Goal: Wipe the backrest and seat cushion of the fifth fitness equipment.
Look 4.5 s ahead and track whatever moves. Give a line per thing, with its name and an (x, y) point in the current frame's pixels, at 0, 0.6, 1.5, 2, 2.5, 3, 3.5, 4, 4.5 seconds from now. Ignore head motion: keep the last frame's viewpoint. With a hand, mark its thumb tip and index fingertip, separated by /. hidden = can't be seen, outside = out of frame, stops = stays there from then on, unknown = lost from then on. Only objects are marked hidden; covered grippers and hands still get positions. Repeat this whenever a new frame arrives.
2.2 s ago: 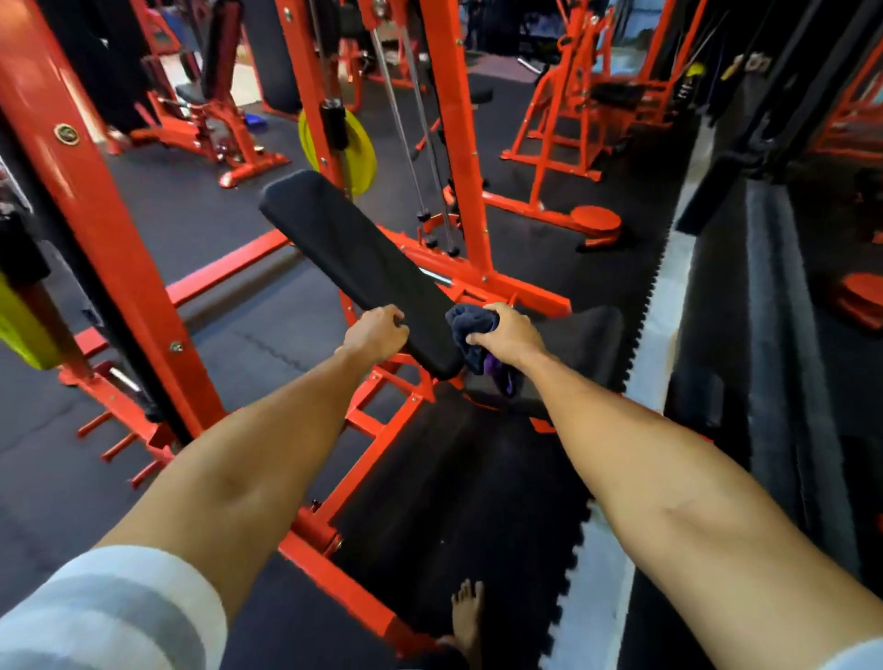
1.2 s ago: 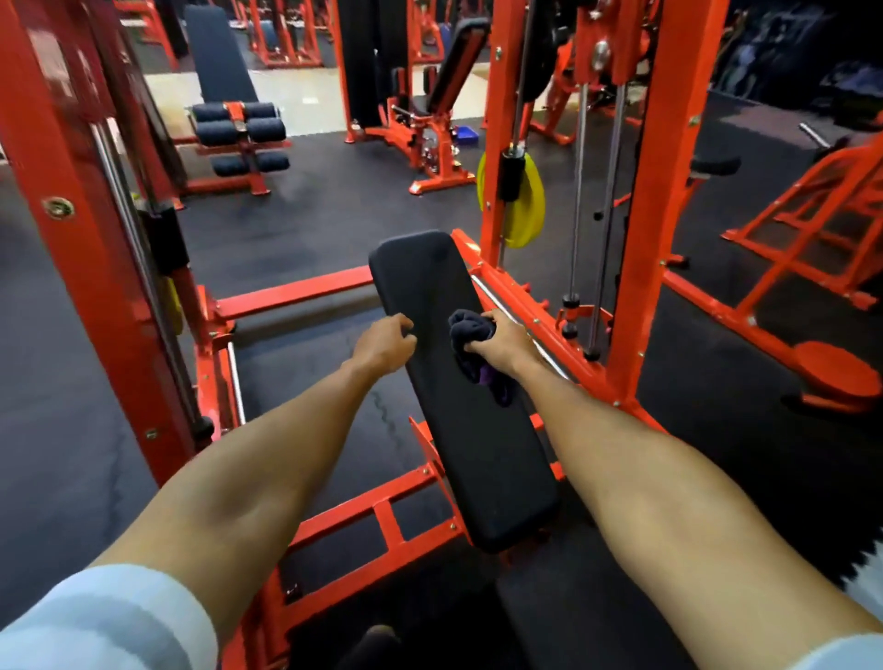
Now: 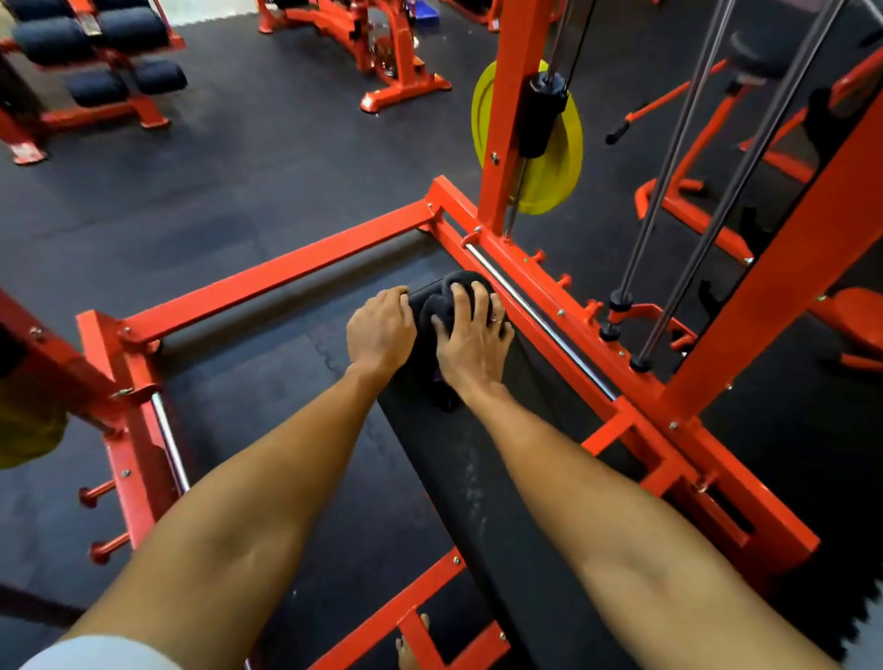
dark navy and purple cloth: (450, 325) (462, 323) (428, 299) (440, 283) (454, 303) (485, 307) (515, 358) (515, 368) (477, 375)
left hand: (400, 298)/(401, 290) (401, 300)/(399, 295) (401, 302)/(395, 301) (403, 300)/(400, 296) (409, 305)/(405, 285) (441, 312)/(455, 278) (444, 309)/(460, 274) (445, 311)/(460, 275) (453, 313)/(462, 275)
right hand: (436, 324)/(458, 293) (462, 313)/(474, 285) (409, 288)/(414, 279) (425, 278)/(435, 261) (432, 324)/(454, 302) (479, 297)/(500, 288) (512, 331)/(529, 331) (514, 354)/(539, 343) (471, 387)/(488, 361)

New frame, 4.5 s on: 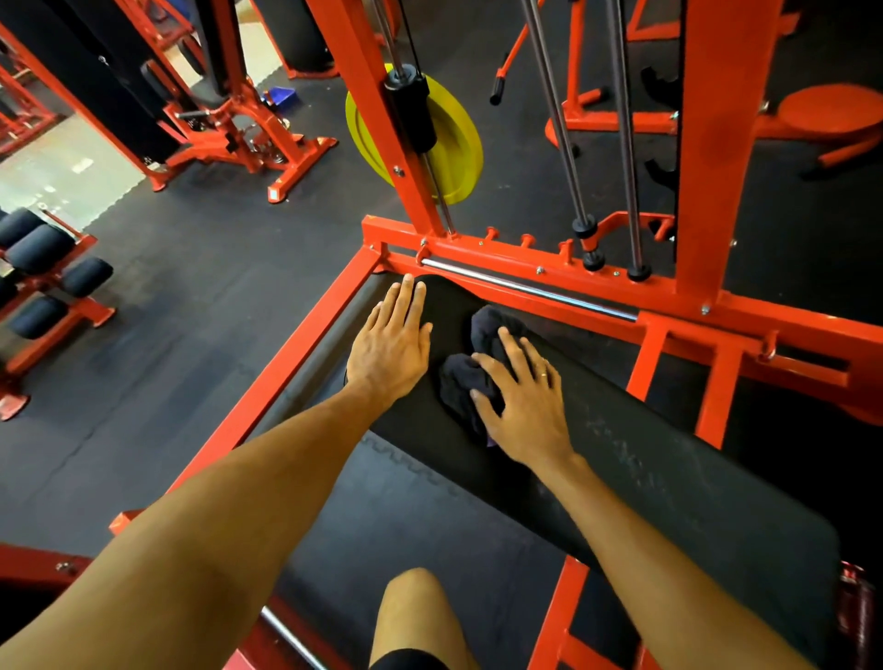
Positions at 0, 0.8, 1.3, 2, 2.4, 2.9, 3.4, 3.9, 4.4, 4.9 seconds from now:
dark navy and purple cloth: (481, 372) (508, 364) (498, 402) (481, 443) (446, 433) (431, 439) (468, 452) (524, 433) (536, 445) (563, 435)
left hand: (424, 326)/(412, 285) (426, 324)/(413, 283) (423, 327)/(413, 287) (432, 360)/(432, 316) (433, 359)/(433, 316) (432, 357)/(432, 313) (431, 360)/(431, 317) (429, 358)/(430, 315) (491, 372)/(487, 332) (508, 373)/(501, 327)
right hand: (482, 386)/(485, 352) (499, 367)/(508, 341) (498, 416)/(498, 386) (492, 455)/(490, 423) (440, 459)/(452, 401) (420, 463)/(436, 406) (438, 493)/(460, 425) (515, 437)/(544, 395) (533, 443)/(547, 399) (560, 448)/(571, 402)

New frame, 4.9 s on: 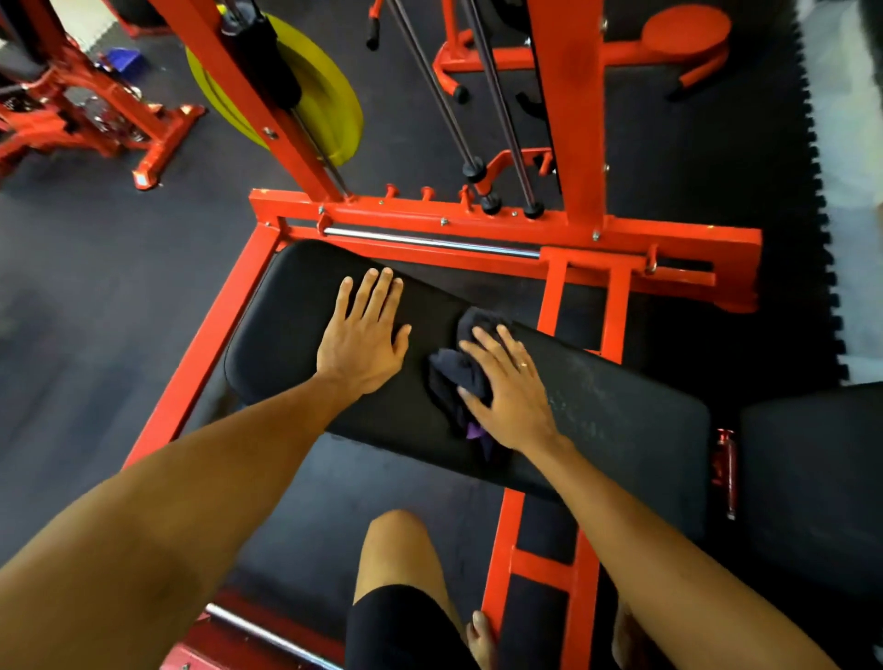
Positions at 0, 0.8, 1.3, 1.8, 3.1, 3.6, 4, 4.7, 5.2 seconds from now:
dark navy and purple cloth: (465, 376) (512, 347) (498, 350) (467, 395) (524, 446) (513, 456) (446, 432) (502, 418) (526, 382)
left hand: (402, 327)/(389, 283) (404, 325)/(390, 279) (407, 327)/(389, 281) (406, 330)/(390, 285) (434, 385)/(433, 338) stops
right hand: (463, 388)/(467, 344) (497, 343)/(506, 309) (486, 344)/(503, 306) (453, 406)/(465, 367) (518, 444)/(539, 406) (501, 497)/(523, 429) (421, 472)/(443, 399) (486, 428)/(506, 385) (509, 376)/(532, 346)

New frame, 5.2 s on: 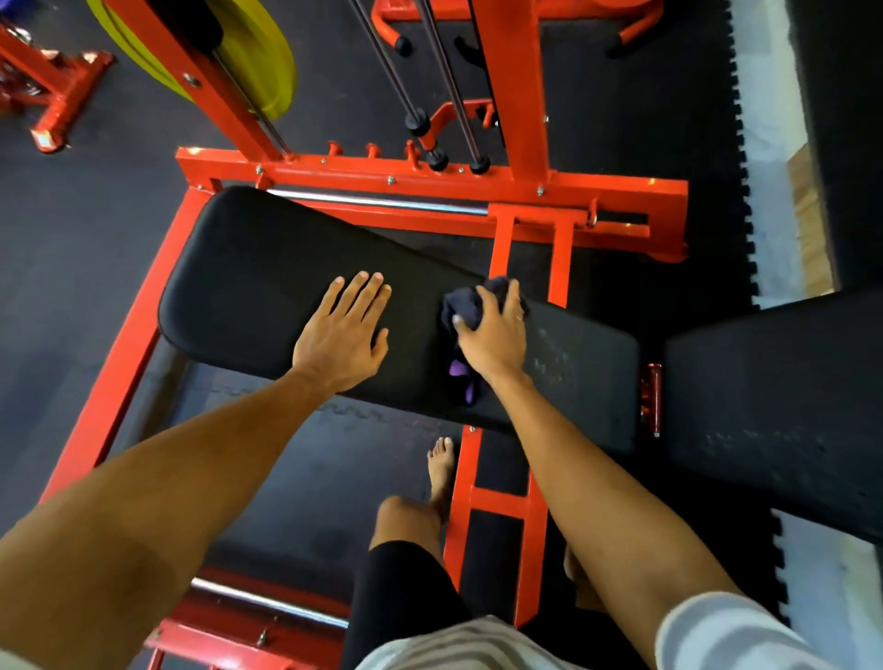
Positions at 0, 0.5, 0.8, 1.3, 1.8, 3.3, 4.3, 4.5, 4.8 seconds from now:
dark navy and purple cloth: (472, 327) (516, 362) (498, 335) (519, 333) (516, 319) (565, 388) (546, 432) (580, 441) (535, 434)
left hand: (381, 329)/(378, 286) (426, 326)/(428, 288) (470, 306)/(474, 280) (484, 317)/(486, 279) (486, 316)/(487, 278) (497, 357)/(516, 323) (522, 364)/(540, 337) stops
right hand: (456, 322)/(477, 294) (507, 358)/(522, 325) (481, 347)/(494, 310) (505, 329)/(523, 304) (499, 302)/(502, 285) (556, 367)/(585, 363) (557, 414)/(587, 434) (590, 425)/(604, 459) (543, 421)/(564, 453)

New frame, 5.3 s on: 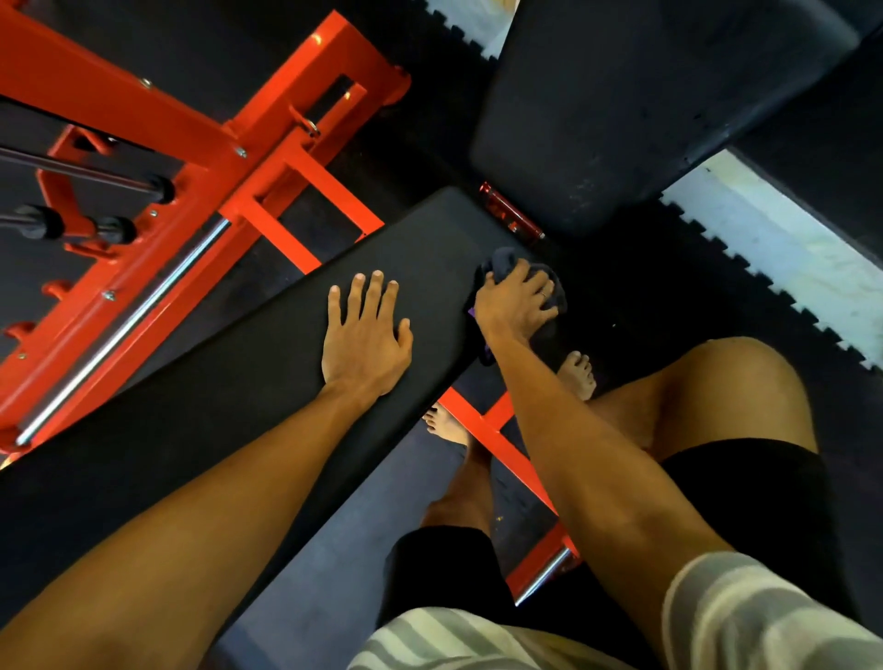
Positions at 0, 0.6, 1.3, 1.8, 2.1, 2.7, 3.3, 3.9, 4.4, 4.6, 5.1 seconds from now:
dark navy and purple cloth: (513, 290) (499, 261) (510, 243) (517, 272) (515, 262) (470, 224) (449, 211) (436, 201) (435, 200) (420, 210) (424, 205)
left hand: (400, 320)/(383, 283) (399, 316)/(383, 277) (430, 271)/(415, 236) (431, 270)/(415, 235) (431, 269)/(415, 234) (416, 269)/(402, 233) (426, 254)/(409, 220) (426, 250)/(406, 219) stops
right hand: (485, 283)/(514, 269) (478, 264)/(503, 241) (502, 237)/(529, 234) (506, 263)/(536, 258) (501, 261)/(531, 255) (444, 255)/(458, 221) (436, 215)/(450, 184) (426, 212)/(435, 188) (421, 203)/(421, 194) (415, 216)/(407, 205) (413, 211)/(417, 204)

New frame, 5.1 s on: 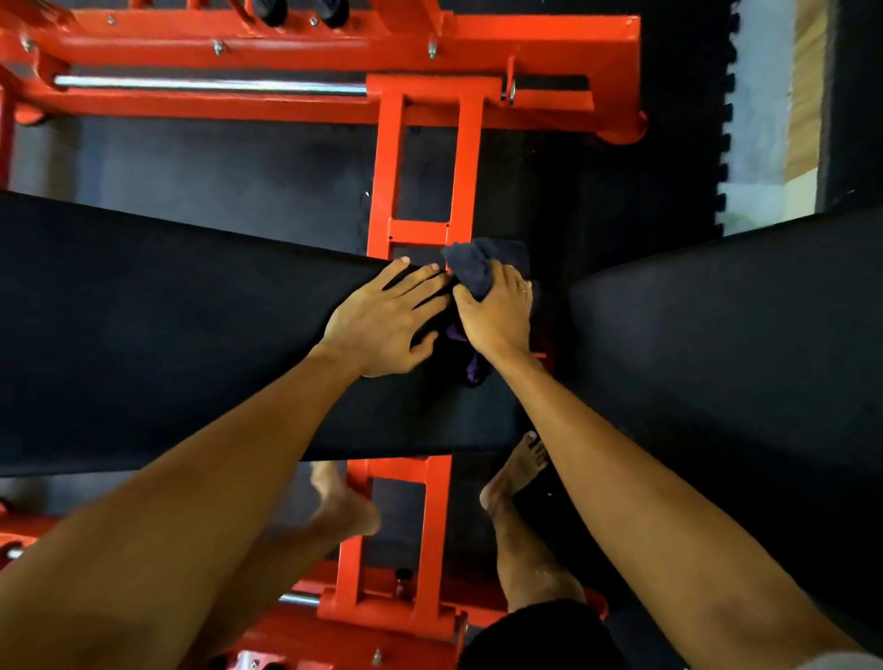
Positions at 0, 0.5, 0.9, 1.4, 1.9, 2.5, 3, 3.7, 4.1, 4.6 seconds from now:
dark navy and purple cloth: (480, 287) (560, 299) (602, 299) (614, 292) (667, 289) (643, 331) (613, 395) (611, 429) (619, 424) (671, 456)
left hand: (434, 329)/(444, 286) (446, 329)/(457, 287) (522, 343)/(523, 293) (524, 338)/(524, 292) (523, 337)/(524, 292) (520, 337)/(523, 294) (518, 392)/(519, 350) (516, 419)/(517, 374) stops
right hand: (459, 287)/(481, 276) (555, 324)/(547, 285) (542, 335)/(550, 301) (556, 328)/(559, 284) (603, 307)/(617, 268) (593, 377)/(601, 319) (561, 447)/(563, 385) (584, 491)/(576, 425) (581, 477)/(561, 422) (663, 518)/(621, 459)

